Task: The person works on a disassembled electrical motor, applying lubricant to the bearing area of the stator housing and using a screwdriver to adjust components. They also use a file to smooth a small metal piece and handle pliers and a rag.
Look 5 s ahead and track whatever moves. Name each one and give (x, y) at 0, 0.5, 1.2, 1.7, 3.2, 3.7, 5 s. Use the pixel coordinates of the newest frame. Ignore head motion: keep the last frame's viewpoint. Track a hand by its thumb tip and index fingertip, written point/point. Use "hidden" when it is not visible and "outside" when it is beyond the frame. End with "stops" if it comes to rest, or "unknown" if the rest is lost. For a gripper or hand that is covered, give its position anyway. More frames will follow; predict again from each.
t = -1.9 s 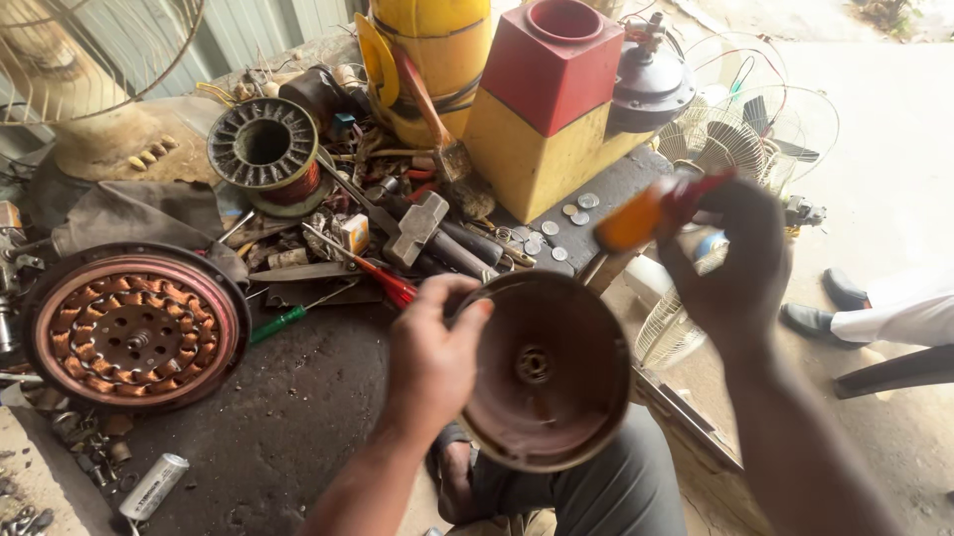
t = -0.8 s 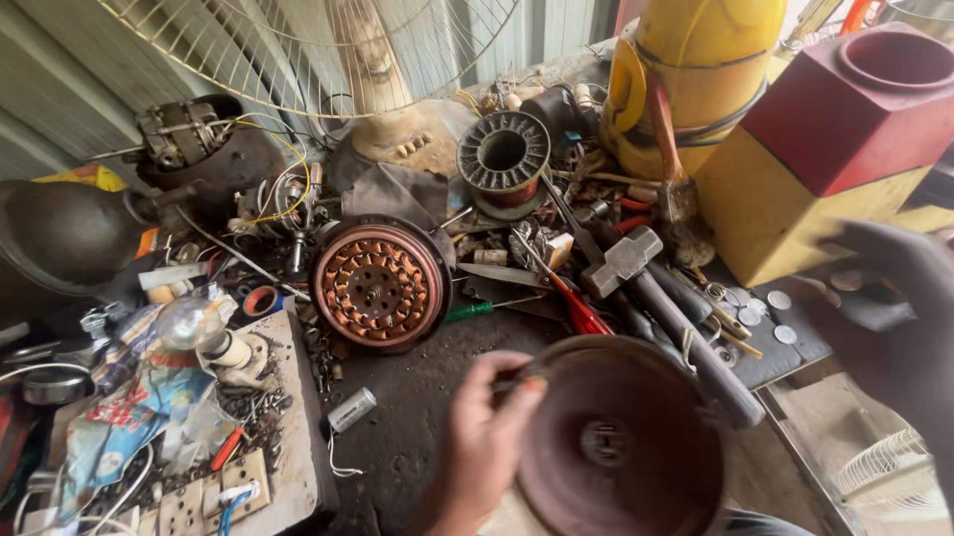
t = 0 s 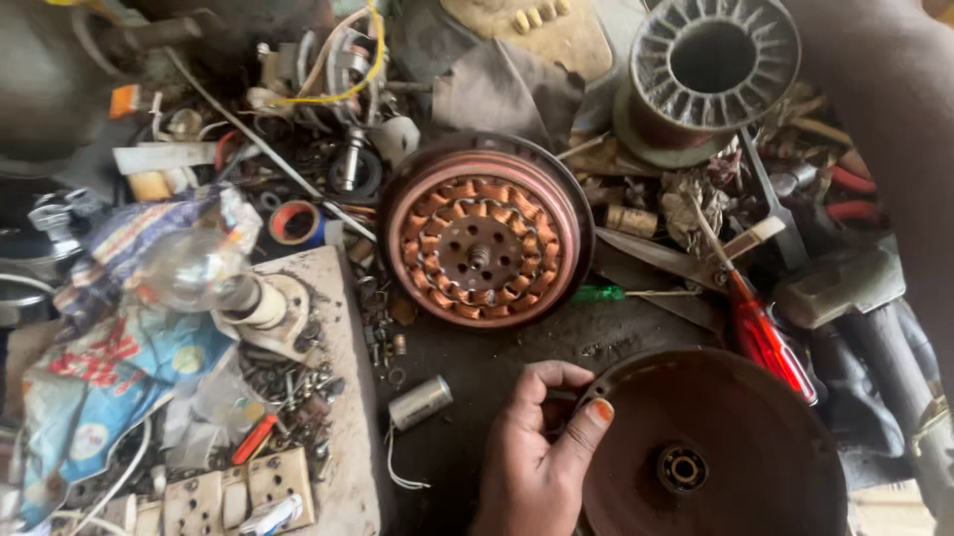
round brown motor cover with bearing: (693, 466) (659, 500) (611, 502) (652, 463) outside stops
open brown grease jar: (795, 86) (762, 74) (784, 66) (802, 59) outside outside outside
left hand: (604, 410)/(588, 389) (580, 441)/(567, 424) (540, 448)/(521, 430) (589, 410)/(579, 392) outside outside outside
right hand: (743, 84)/(727, 35) (772, 104)/(801, 68) (687, 120)/(714, 79) (759, 112)/(847, 25) outside outside outside

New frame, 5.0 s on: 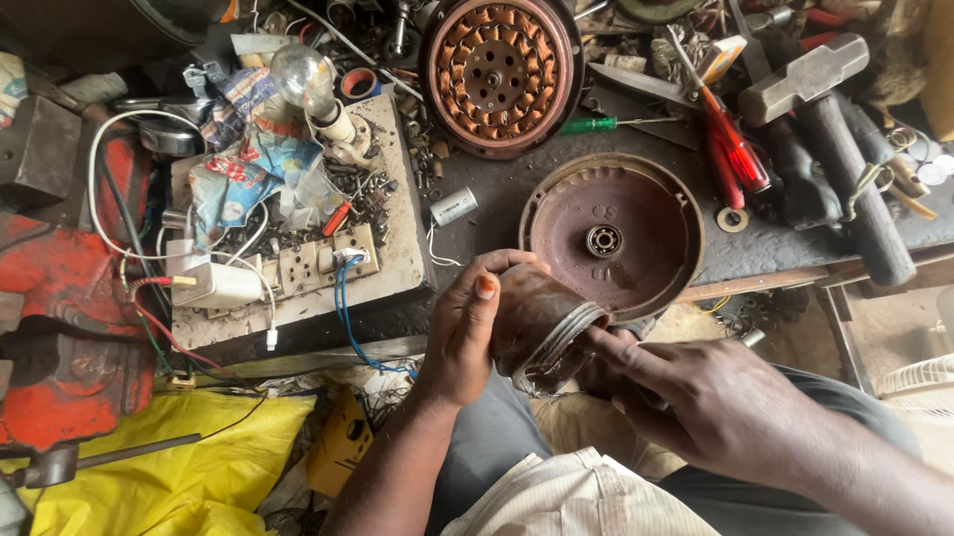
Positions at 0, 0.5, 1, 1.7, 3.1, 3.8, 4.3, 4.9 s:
round brown motor cover with bearing: (608, 240) (608, 240) (608, 240) (598, 236) (584, 226) stops
open brown grease jar: (543, 328) (555, 334) (570, 231) (672, 37) stops
left hand: (484, 278)/(532, 262) (510, 291)/(548, 269) (534, 209)/(521, 159) (584, 158)/(565, 111) (541, 297)/(526, 238) (524, 289)/(524, 244) (527, 293)/(525, 247) (537, 298)/(523, 244)
right hand: (621, 418)/(583, 324) (593, 429)/(567, 378) (737, 462)/(690, 353) (616, 271)/(593, 232) (558, 326)/(593, 222) (572, 308)/(589, 214) (582, 287)/(588, 205) (590, 294)/(594, 232)

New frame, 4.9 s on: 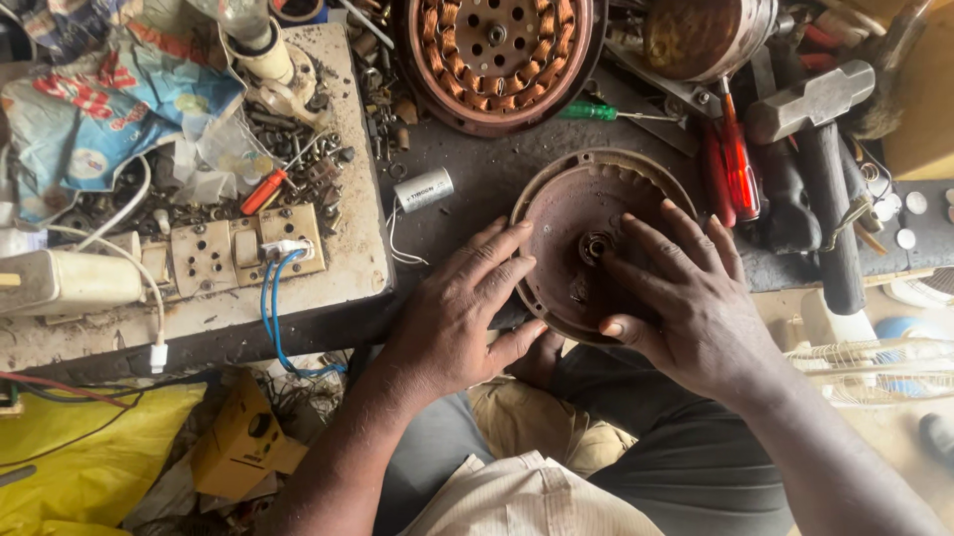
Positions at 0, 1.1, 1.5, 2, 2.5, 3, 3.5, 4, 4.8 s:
open brown grease jar: (708, 30) (708, 30) (708, 30) (708, 30) (708, 30) (708, 30) (708, 30) outside (590, 322)
left hand: (540, 325)/(527, 259) (540, 325)/(527, 259) (540, 326)/(529, 260) (540, 326)/(529, 259) (541, 327)/(529, 261) (539, 328)/(527, 262) (586, 315)/(570, 225) (723, 66)/outside (558, 309)/(613, 234)
right hand: (604, 328)/(610, 251) (595, 330)/(602, 233) (598, 340)/(618, 233) (576, 359)/(601, 238) (579, 349)/(594, 235) (592, 342)/(598, 242) (659, 366)/(706, 250) (688, 460)/(752, 373) (674, 501)/(668, 354)

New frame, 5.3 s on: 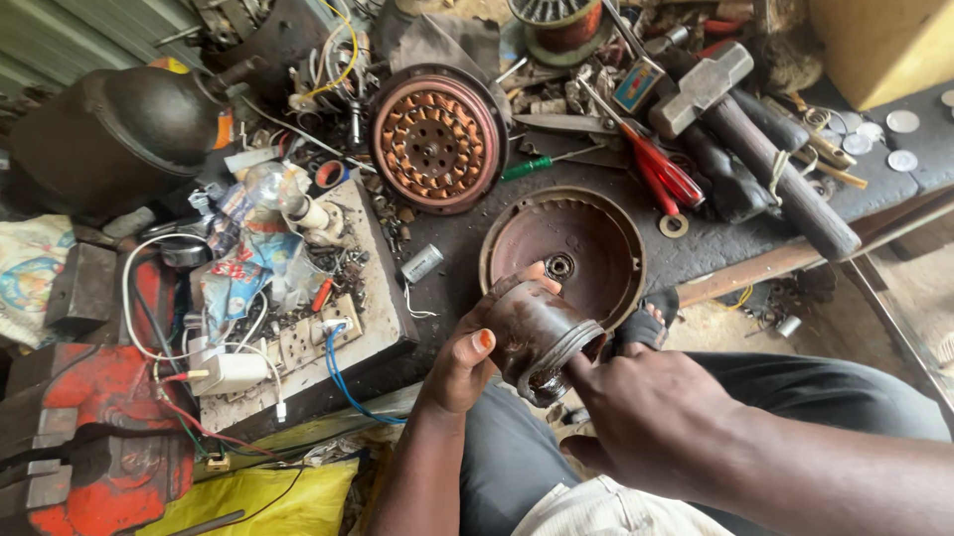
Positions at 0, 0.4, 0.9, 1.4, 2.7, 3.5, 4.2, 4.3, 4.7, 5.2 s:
open brown grease jar: (540, 338) (543, 340) (541, 341) (559, 114) (580, 157) stops
left hand: (485, 336)/(537, 272) (493, 335)/(539, 275) (484, 327)/(532, 270) (560, 149)/(505, 103) (505, 335)/(478, 287) (506, 338)/(481, 286) stops
right hand: (577, 453)/(591, 377) (555, 454)/(556, 392) (552, 442)/(526, 389) (724, 391)/(698, 316) (512, 334)/(538, 239) (537, 342)/(534, 243) (534, 328)/(539, 243) (535, 330)/(538, 245) (552, 332)/(551, 252) (546, 329)/(533, 249)

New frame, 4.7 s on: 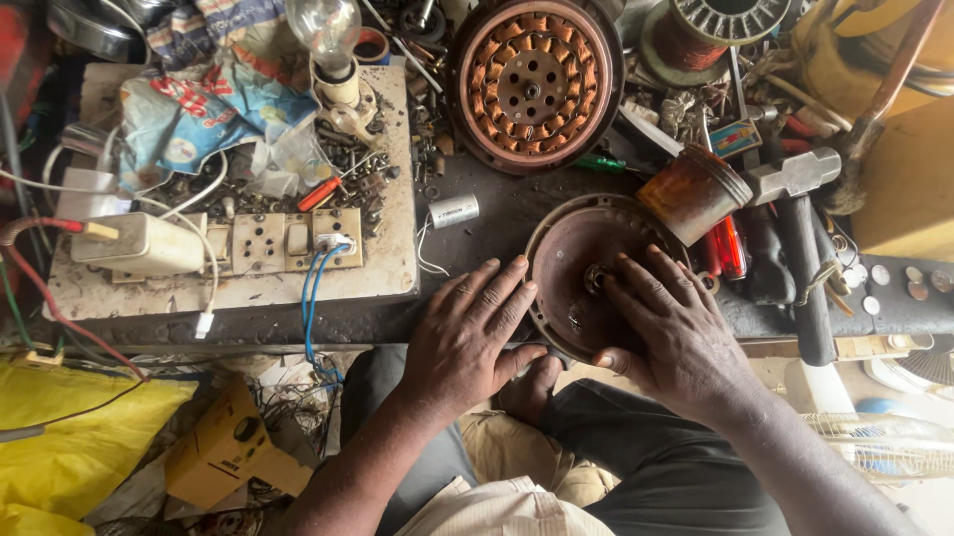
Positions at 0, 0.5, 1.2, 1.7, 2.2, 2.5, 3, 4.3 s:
left hand: (544, 353)/(528, 279) (549, 354)/(531, 283) (544, 344)/(527, 274) (544, 344)/(528, 275) (545, 345)/(527, 275) (547, 346)/(525, 270) (538, 337)/(526, 274) (532, 330)/(524, 273)
right hand: (595, 359)/(612, 274) (590, 355)/(599, 264) (606, 340)/(607, 279) (567, 370)/(603, 270) (580, 352)/(600, 258) (582, 365)/(599, 270) (579, 351)/(613, 259) (589, 347)/(604, 262)

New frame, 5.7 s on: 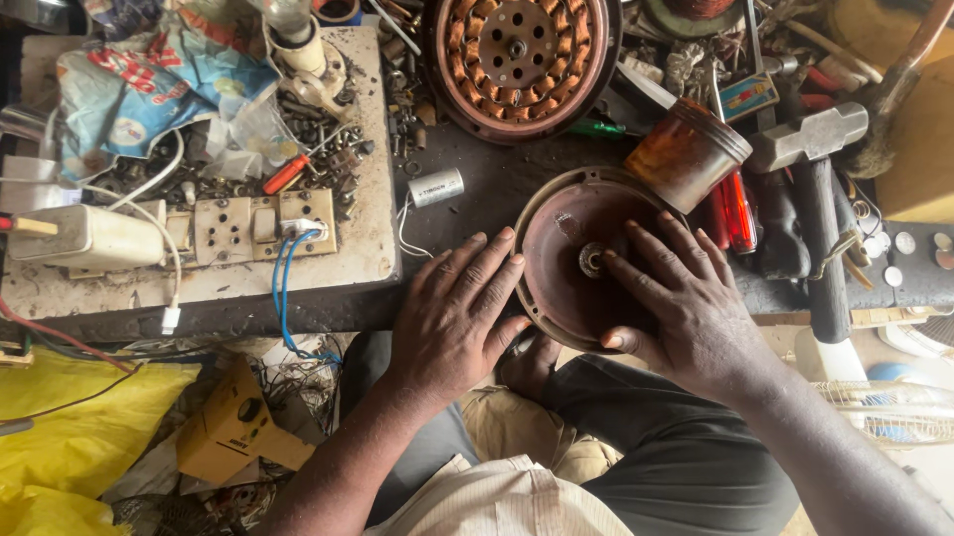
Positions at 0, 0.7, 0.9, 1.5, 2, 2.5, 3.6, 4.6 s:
round brown motor cover with bearing: (599, 261) (593, 259) (593, 260) (587, 262) (587, 267) (581, 264) stops
left hand: (525, 321)/(517, 253) (569, 359)/(546, 305) (556, 346)/(543, 307) (618, 375)/(571, 321) (610, 378)/(577, 331) (599, 376)/(560, 321) (557, 370)/(530, 306) (548, 359)/(519, 294)
right hand: (603, 340)/(607, 251) (593, 331)/(597, 254) (590, 326)/(598, 257) (600, 318)/(594, 257) (602, 319)/(592, 262) (597, 317)/(589, 258) (592, 320)/(583, 263) (601, 322)/(584, 266)

